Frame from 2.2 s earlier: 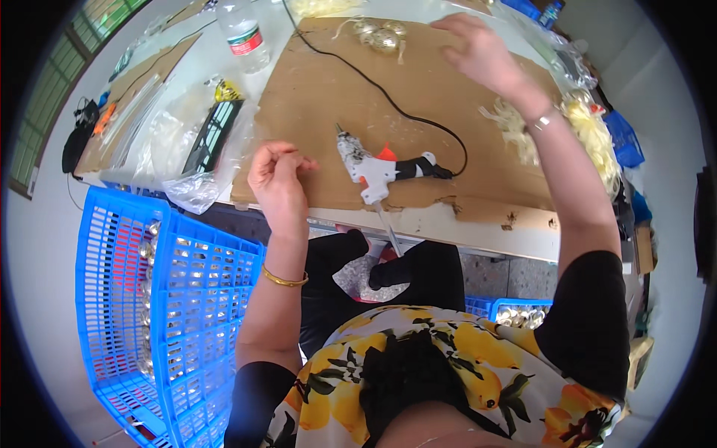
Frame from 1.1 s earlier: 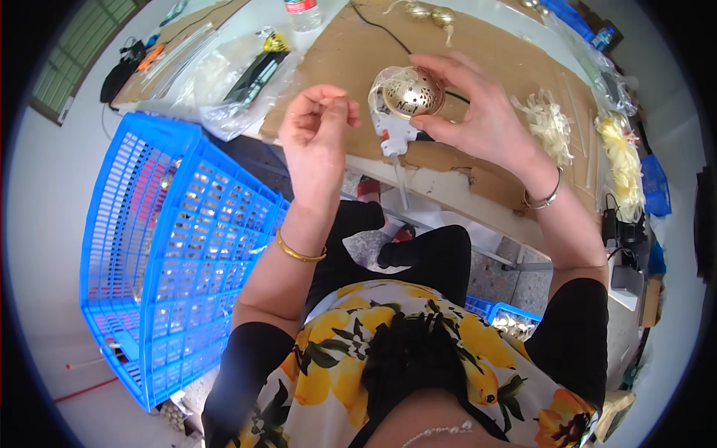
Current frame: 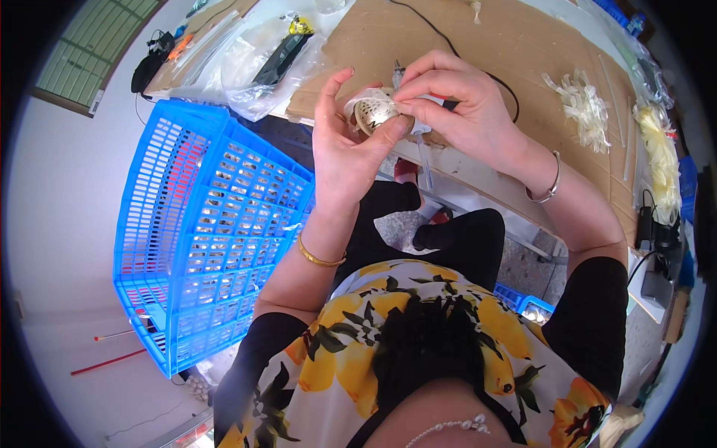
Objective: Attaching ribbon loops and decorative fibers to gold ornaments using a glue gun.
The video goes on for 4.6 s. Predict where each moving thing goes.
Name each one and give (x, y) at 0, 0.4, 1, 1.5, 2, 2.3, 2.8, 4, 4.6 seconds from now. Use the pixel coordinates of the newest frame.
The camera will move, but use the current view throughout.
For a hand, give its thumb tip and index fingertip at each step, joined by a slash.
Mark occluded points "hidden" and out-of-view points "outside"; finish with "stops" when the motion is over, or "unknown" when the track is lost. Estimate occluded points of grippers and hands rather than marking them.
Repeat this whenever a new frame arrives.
gold perforated Noel ornament: (379, 113) (397, 133) (398, 137) (401, 141) (399, 138) (398, 138) (412, 146) (420, 167) (424, 167)
left hand: (405, 122)/(351, 71) (399, 140)/(370, 93) (374, 127)/(373, 102) (372, 123)/(375, 98) (395, 143)/(392, 110) (396, 144)/(391, 111) (404, 147)/(405, 116) (421, 179)/(430, 134) (431, 210)/(429, 134)
right hand: (411, 108)/(400, 97) (421, 78)/(411, 87) (422, 86)/(401, 69) (428, 79)/(403, 71) (427, 85)/(404, 70) (428, 97)/(405, 76) (440, 93)/(436, 91) (439, 59)/(435, 57) (433, 58)/(429, 57)

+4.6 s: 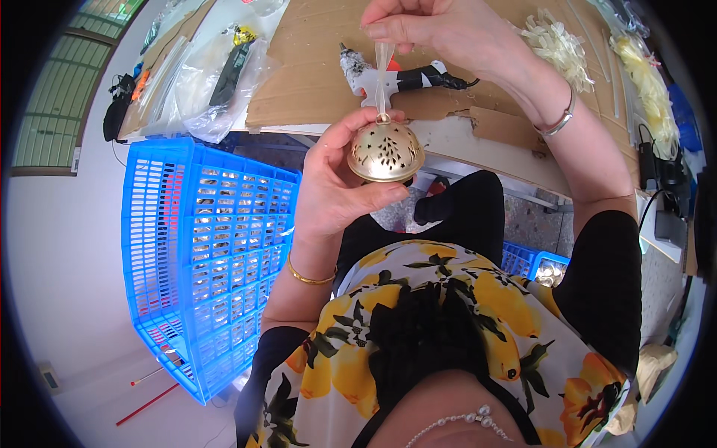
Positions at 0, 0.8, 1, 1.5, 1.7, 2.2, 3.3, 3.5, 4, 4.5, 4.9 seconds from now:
gold perforated Noel ornament: (385, 150) (298, 130) (294, 131) (295, 129) (293, 130) (294, 129) (293, 129) (291, 131) (233, 140) (246, 136) (260, 129)
white hot glue gun: (376, 82) (383, 80) (384, 78) (374, 71) (370, 75) (366, 76) (364, 76) (361, 83) (357, 91) (367, 89) (367, 89)
left hand: (403, 195)/(387, 113) (317, 151)/(280, 101) (318, 154)/(278, 103) (321, 151)/(281, 102) (320, 151)/(279, 102) (321, 149)/(280, 101) (327, 144)/(280, 103) (323, 143)/(278, 104) (257, 139)/(224, 123) (262, 142)/(231, 122) (271, 135)/(244, 113)
right hand: (368, 32)/(364, 31) (407, 90)/(389, 55) (412, 88)/(390, 55) (418, 106)/(377, 79) (413, 107)/(379, 83) (403, 106)/(384, 86) (406, 109)/(377, 75) (409, 111)/(376, 77) (394, 104)/(375, 75) (414, 55)/(394, 19) (545, 24)/(536, 14)

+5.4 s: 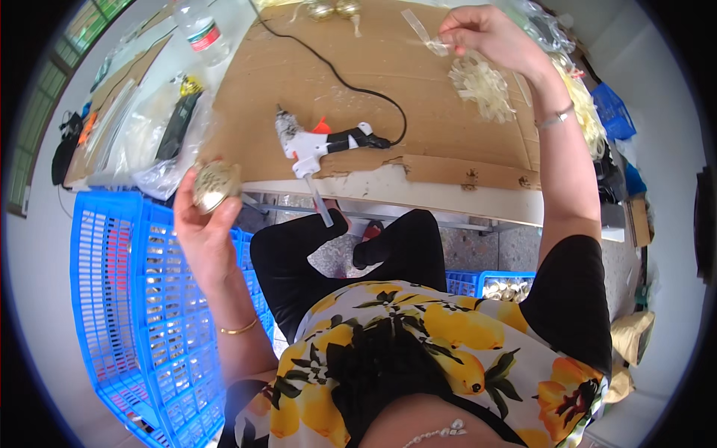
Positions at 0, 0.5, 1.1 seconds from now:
gold perforated Noel ornament: (216, 186) (263, 169) (206, 176)
small cream ribbon bow: (435, 45) (338, 176) (329, 176)
left hand: (234, 201)/(198, 165) (288, 187)/(251, 142) (230, 184)/(192, 152)
right hand: (451, 39)/(442, 37) (362, 160)/(352, 156) (328, 166)/(322, 165)

